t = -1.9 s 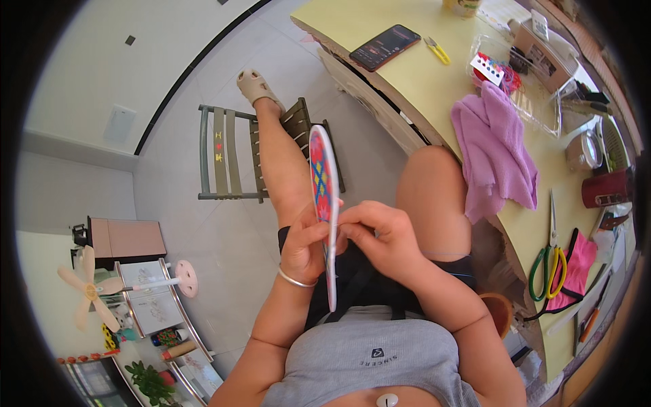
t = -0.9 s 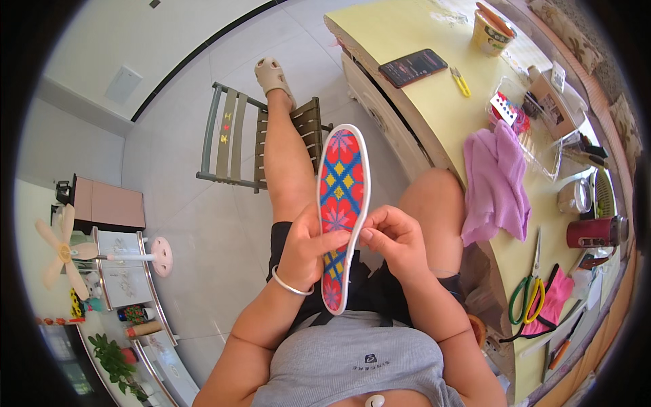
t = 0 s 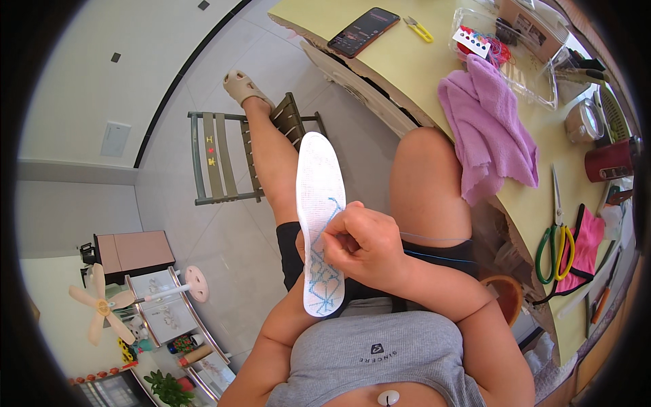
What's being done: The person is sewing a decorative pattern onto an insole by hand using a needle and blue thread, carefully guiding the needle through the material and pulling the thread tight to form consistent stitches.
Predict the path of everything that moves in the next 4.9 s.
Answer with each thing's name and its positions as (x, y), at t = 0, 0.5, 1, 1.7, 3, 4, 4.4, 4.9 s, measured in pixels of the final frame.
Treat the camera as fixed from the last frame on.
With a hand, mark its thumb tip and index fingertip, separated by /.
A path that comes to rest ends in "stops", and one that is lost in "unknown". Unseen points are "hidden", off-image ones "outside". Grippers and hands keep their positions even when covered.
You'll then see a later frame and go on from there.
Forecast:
embroidered insole: (320, 224) (321, 225) (317, 222) (309, 214) (327, 222) stops
left hand: (322, 218)/(350, 210) (317, 223)/(343, 211) (311, 223)/(337, 204) (326, 233)/(318, 212) (318, 221)/(342, 214) stops
right hand: (327, 235)/(337, 234) (330, 232)/(337, 234) (333, 227)/(339, 229) (336, 210)/(332, 211) (334, 233)/(338, 231) (333, 238)/(336, 238) (333, 240)/(335, 240) (335, 235)/(339, 235)

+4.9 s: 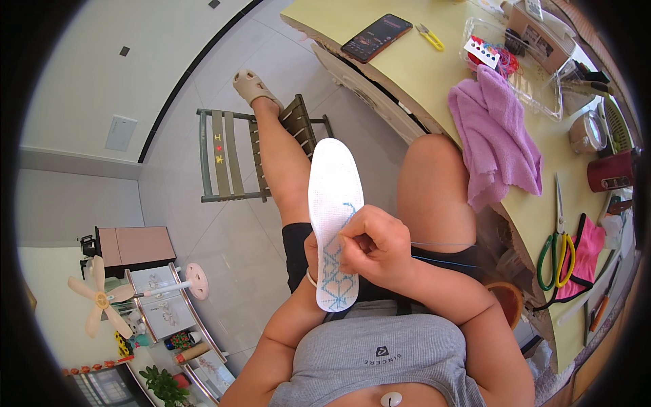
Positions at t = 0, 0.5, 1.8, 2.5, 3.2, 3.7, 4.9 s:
embroidered insole: (334, 224) (343, 214) (344, 205) (348, 206) (346, 206) (349, 206) (354, 229)
sewing needle with blue thread: (338, 235) (349, 209) (338, 226) (340, 225) (339, 227) (337, 230) (361, 221)
left hand: (326, 225)/(351, 220) (326, 218)/(346, 205) (334, 225)/(339, 210) (334, 226)/(339, 208) (334, 226)/(339, 205) (333, 228)/(330, 204) (356, 240)/(343, 196)
right hand: (345, 236)/(350, 236) (354, 215)/(360, 212) (347, 226)/(356, 228) (346, 228)/(356, 228) (347, 228)/(354, 229) (343, 233)/(356, 234) (368, 218)/(375, 224)

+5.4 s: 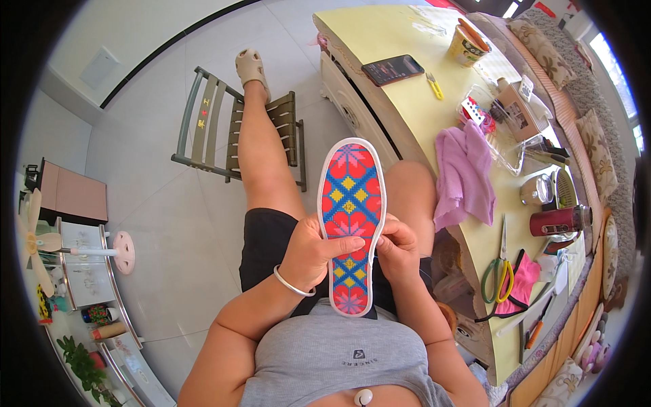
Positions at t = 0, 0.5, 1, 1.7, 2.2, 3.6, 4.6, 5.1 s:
embroidered insole: (350, 226) (354, 231) (356, 223) (358, 224) (358, 224) (362, 217) (272, 162) (381, 277)
left hand: (361, 243)/(360, 218) (363, 246)/(364, 219) (361, 238)/(348, 196) (367, 240)/(350, 190) (368, 237)/(352, 188) (368, 244)/(345, 186) (290, 173)/(283, 163) (347, 252)/(350, 242)
right hand: (375, 238)/(371, 234) (380, 245)/(374, 240) (376, 241)/(373, 239) (378, 242)/(377, 240) (375, 244)/(372, 242) (378, 236)/(375, 232) (548, 270)/(545, 266) (480, 253)/(484, 233)

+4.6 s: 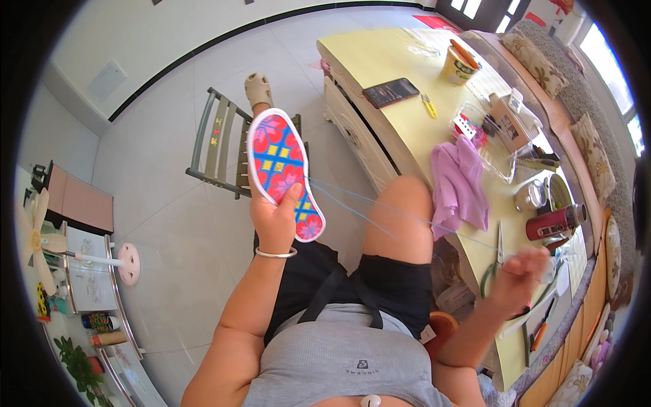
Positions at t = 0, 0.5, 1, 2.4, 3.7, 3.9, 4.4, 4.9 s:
embroidered insole: (284, 175) (382, 273) (379, 280) (370, 280) (370, 281) (372, 283) (392, 299) (382, 283)
sewing needle with blue thread: (509, 259) hidden hidden hidden (430, 289) (432, 290) hidden hidden
left hand: (300, 185)/(294, 177) (352, 251)/(354, 240) (355, 262)/(358, 255) (353, 264)/(356, 260) (346, 269)/(347, 263) (348, 271)/(349, 263) (367, 284)/(375, 273) (369, 264)/(373, 245)
right hand: (542, 263)/(540, 260) (475, 252)/(477, 234) (398, 258)/(392, 248) (409, 293)/(409, 289) (434, 297)/(435, 292) (433, 296)/(437, 280) (390, 278)/(397, 257) (382, 271)/(396, 248)

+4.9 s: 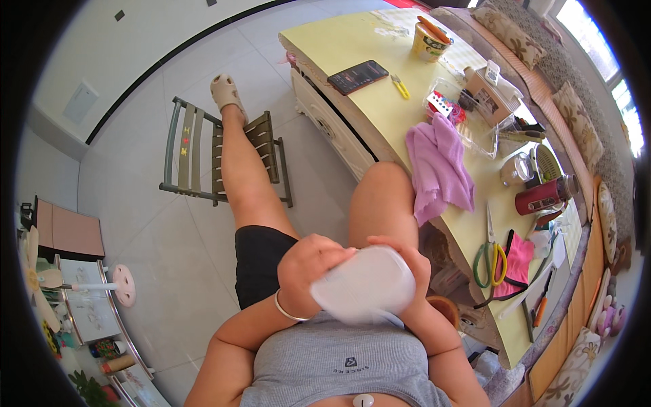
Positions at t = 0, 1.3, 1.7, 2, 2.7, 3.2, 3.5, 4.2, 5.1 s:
embroidered insole: (362, 283) (328, 228) (328, 228) (328, 229) (330, 230) (333, 231) (385, 281) (382, 277) (331, 234)
sewing needle with blue thread: hidden (360, 243) (357, 247) (357, 247) (358, 248) (359, 248) (359, 247) (359, 245) (373, 239)
left hand: (347, 264)/(347, 244) (342, 247)/(343, 237) (341, 247)/(342, 235) (341, 248)/(343, 236) (343, 249)/(344, 238) (347, 251)/(346, 240) (348, 274)/(355, 253) (354, 274)/(360, 256) (343, 257)/(348, 234)
right hand: (362, 269)/(373, 244) (370, 251)/(371, 248) (365, 254)/(368, 251) (368, 253)/(368, 251) (368, 255)/(369, 252) (367, 257)/(369, 254) (371, 273)/(374, 260) (378, 257)/(372, 254) (386, 227)/(372, 228)

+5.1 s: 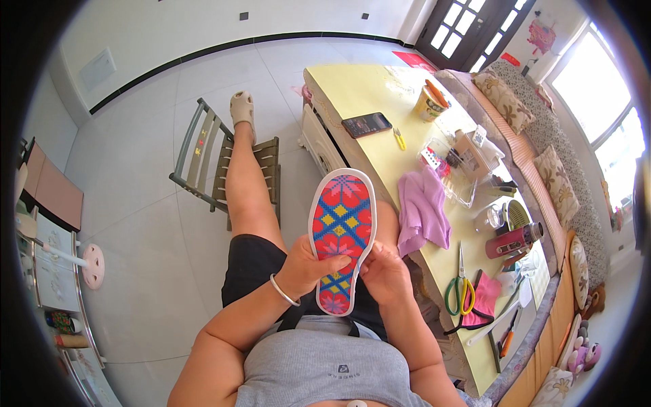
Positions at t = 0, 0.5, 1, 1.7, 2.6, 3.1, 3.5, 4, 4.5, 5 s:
embroidered insole: (341, 241) (331, 235) (259, 188) (295, 219) (254, 239) (259, 236) (258, 236) (322, 233) (322, 235) (269, 237)
sewing needle with blue thread: (368, 254) (387, 239) (531, 290) (434, 239) (290, 257) (290, 256) (291, 255) (325, 248) (349, 243) (298, 249)
left hand: (348, 260)/(353, 243) (339, 255)/(342, 234) (268, 195)/(255, 164) (303, 235)/(306, 221) (266, 264)/(272, 270) (266, 261)/(272, 267) (266, 259)/(272, 264) (329, 243)/(335, 227) (326, 242)/(332, 235) (273, 248)/(276, 257)
right hand: (380, 245)/(368, 245) (404, 238)/(399, 233) (536, 296)/(536, 294) (447, 245)/(447, 236) (300, 261)/(302, 257) (302, 260)/(304, 256) (303, 259)/(304, 253) (344, 247)/(339, 246) (343, 247)/(343, 243) (308, 252)/(321, 250)

